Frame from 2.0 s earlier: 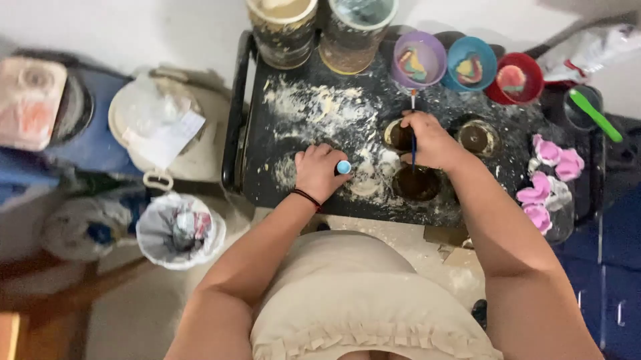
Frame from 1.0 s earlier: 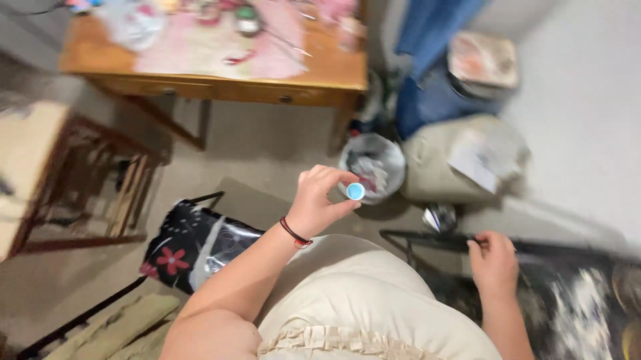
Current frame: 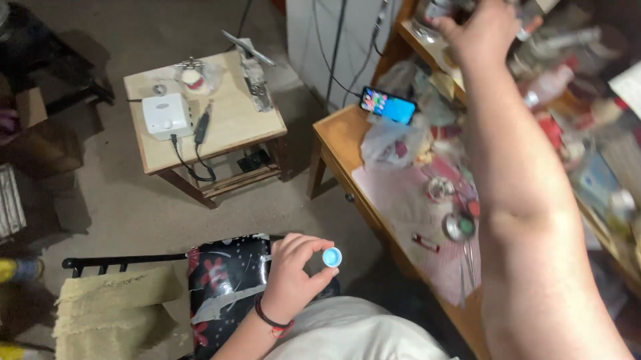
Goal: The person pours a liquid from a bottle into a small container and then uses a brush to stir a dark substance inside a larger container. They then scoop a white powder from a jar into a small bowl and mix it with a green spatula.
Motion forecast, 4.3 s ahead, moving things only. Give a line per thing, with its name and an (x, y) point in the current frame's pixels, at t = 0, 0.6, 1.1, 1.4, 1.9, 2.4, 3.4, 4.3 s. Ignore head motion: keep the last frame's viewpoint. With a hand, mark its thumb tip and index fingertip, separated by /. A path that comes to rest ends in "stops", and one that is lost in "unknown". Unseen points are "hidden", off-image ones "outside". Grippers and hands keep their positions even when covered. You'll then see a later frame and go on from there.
small blue bottle cap: (332, 257) (341, 223) (357, 192) (363, 202) (355, 215) (355, 215) (294, 216) (295, 230)
clear bottle with label: (433, 20) (426, 25) (399, 154) (398, 181) (398, 184) (398, 182) (417, 43) (438, 11)
left hand: (334, 267)/(332, 253) (343, 232)/(340, 216) (358, 205)/(354, 181) (365, 215)/(362, 190) (357, 229)/(354, 204) (355, 228)/(353, 203) (299, 228)/(296, 206) (299, 243)/(296, 221)
right hand: (431, 18)/outside (419, 2)/outside (383, 178)/(402, 128) (387, 194)/(383, 157) (391, 194)/(375, 168) (393, 194)/(374, 167) (416, 22)/outside (442, 23)/outside

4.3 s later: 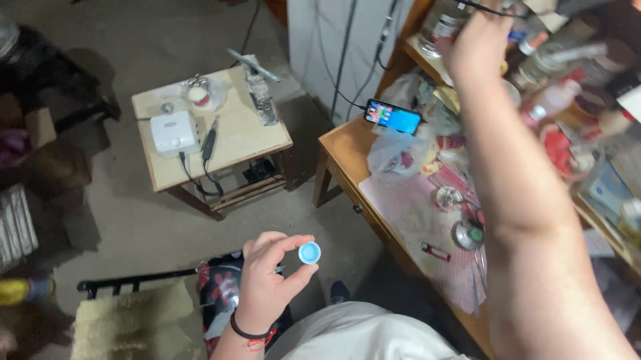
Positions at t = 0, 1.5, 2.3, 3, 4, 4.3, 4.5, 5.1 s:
small blue bottle cap: (309, 252) outside outside outside stops
left hand: (314, 265)/(311, 243) outside outside outside outside outside outside outside
right hand: (446, 40)/outside outside outside outside outside outside outside outside

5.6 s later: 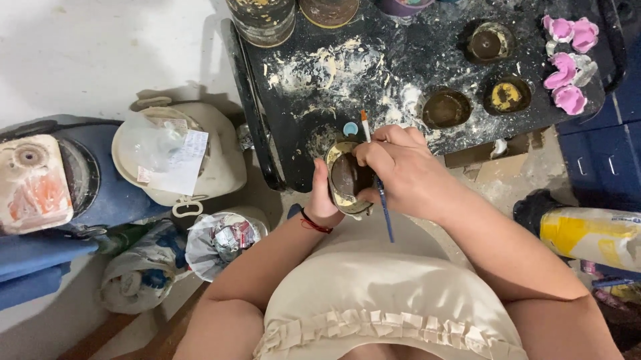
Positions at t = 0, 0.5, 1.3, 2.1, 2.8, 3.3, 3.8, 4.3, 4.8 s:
blue-handled paintbrush: (379, 178) (393, 139) (390, 133) (368, 172) (375, 177) (376, 158) (401, 187) (400, 186) (395, 185)
oval brass dental flask with plaster residue: (350, 177) (310, 169) (315, 165) (332, 169) (337, 169) (342, 171) (341, 171) (344, 176) (346, 176)
left hand: (314, 153)/(371, 142) (279, 158)/(308, 141) (290, 143)/(319, 136) (304, 149)/(341, 150) (309, 147)/(342, 138) (320, 152)/(349, 139) (315, 158)/(348, 146) (317, 155)/(352, 147) (320, 156)/(358, 148)
right hand: (363, 197)/(364, 162) (375, 134)/(370, 129) (382, 133)/(376, 127) (340, 170)/(331, 169) (350, 184)/(348, 194) (365, 165)/(364, 170) (374, 184)/(370, 183) (372, 178)/(364, 177) (373, 175)/(363, 168)

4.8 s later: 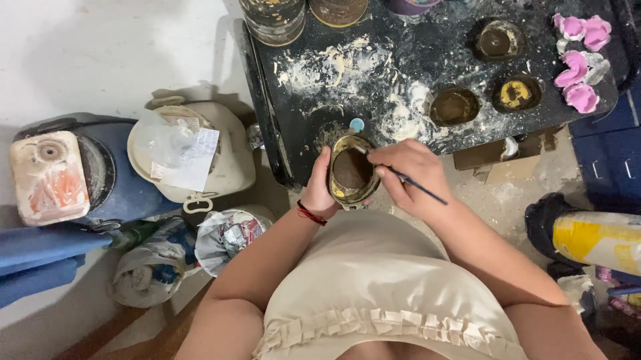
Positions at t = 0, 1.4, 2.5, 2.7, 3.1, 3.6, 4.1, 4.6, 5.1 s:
blue-handled paintbrush: (401, 176) (401, 152) (397, 158) (397, 160) (394, 160) (410, 124) (391, 132) (392, 155) (385, 154)
oval brass dental flask with plaster residue: (353, 170) (332, 162) (349, 167) (347, 166) (346, 166) (325, 157) (326, 152) (328, 146) (329, 146)
left hand: (327, 150)/(365, 142) (305, 145)/(337, 134) (324, 153)/(356, 141) (323, 149)/(355, 138) (325, 148)/(356, 141) (297, 148)/(318, 135) (325, 170)/(309, 134) (339, 172)/(307, 119) (344, 174)/(314, 117)
right hand: (379, 166)/(369, 160) (373, 147)/(364, 144) (370, 150)/(363, 155) (376, 155)/(378, 160) (373, 149)/(369, 149) (397, 124)/(388, 123) (377, 125)/(373, 122) (372, 153)/(374, 157) (364, 155)/(365, 157)

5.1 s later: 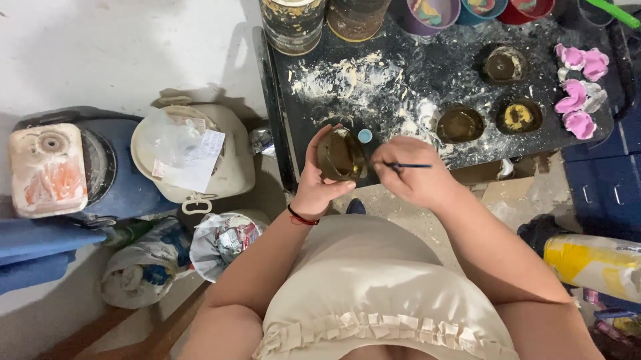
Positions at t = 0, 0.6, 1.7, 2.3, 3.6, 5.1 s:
blue-handled paintbrush: (398, 165) (428, 164) (406, 157) (405, 146) (403, 149) (415, 171)
oval brass dental flask with plaster residue: (342, 154) (344, 156) (369, 159) (341, 175) (345, 160) (345, 155)
left hand: (354, 182)/(328, 125) (357, 182)/(329, 129) (341, 191)/(343, 127) (312, 160)/(347, 160) (324, 167)/(335, 135) (343, 180)/(327, 127)
right hand: (378, 165)/(377, 167) (409, 150)/(390, 143) (377, 187)/(395, 149) (379, 180)/(376, 137) (376, 148)/(377, 154) (394, 166)/(389, 171)

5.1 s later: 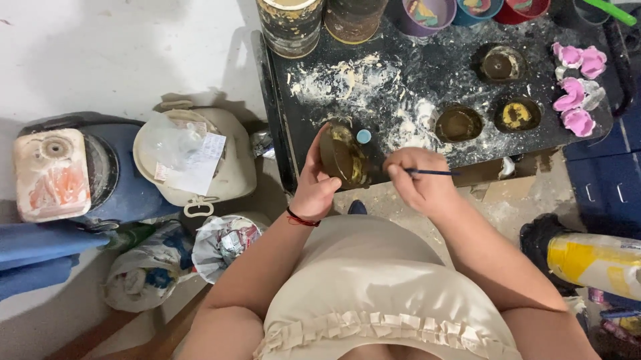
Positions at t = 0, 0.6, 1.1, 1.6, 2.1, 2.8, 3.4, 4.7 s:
blue-handled paintbrush: (413, 171) (392, 165) (399, 156) (396, 152) (395, 140) (393, 167) (404, 154) (407, 176)
oval brass dental flask with plaster residue: (344, 156) (358, 164) (365, 158) (332, 174) (330, 167) (340, 166) (342, 165) (340, 154)
left hand: (341, 181)/(325, 128) (351, 195)/(339, 130) (333, 184)/(337, 130) (304, 150)/(341, 143) (302, 156)/(314, 140) (318, 153)/(335, 135) (328, 153)/(337, 129) (341, 167)/(327, 124)
right hand: (392, 166)/(386, 171) (352, 199)/(384, 162) (362, 192)/(388, 152) (372, 159)/(364, 129) (381, 138)/(377, 136) (364, 156)/(357, 159) (378, 147)/(375, 153) (384, 172)/(382, 179)

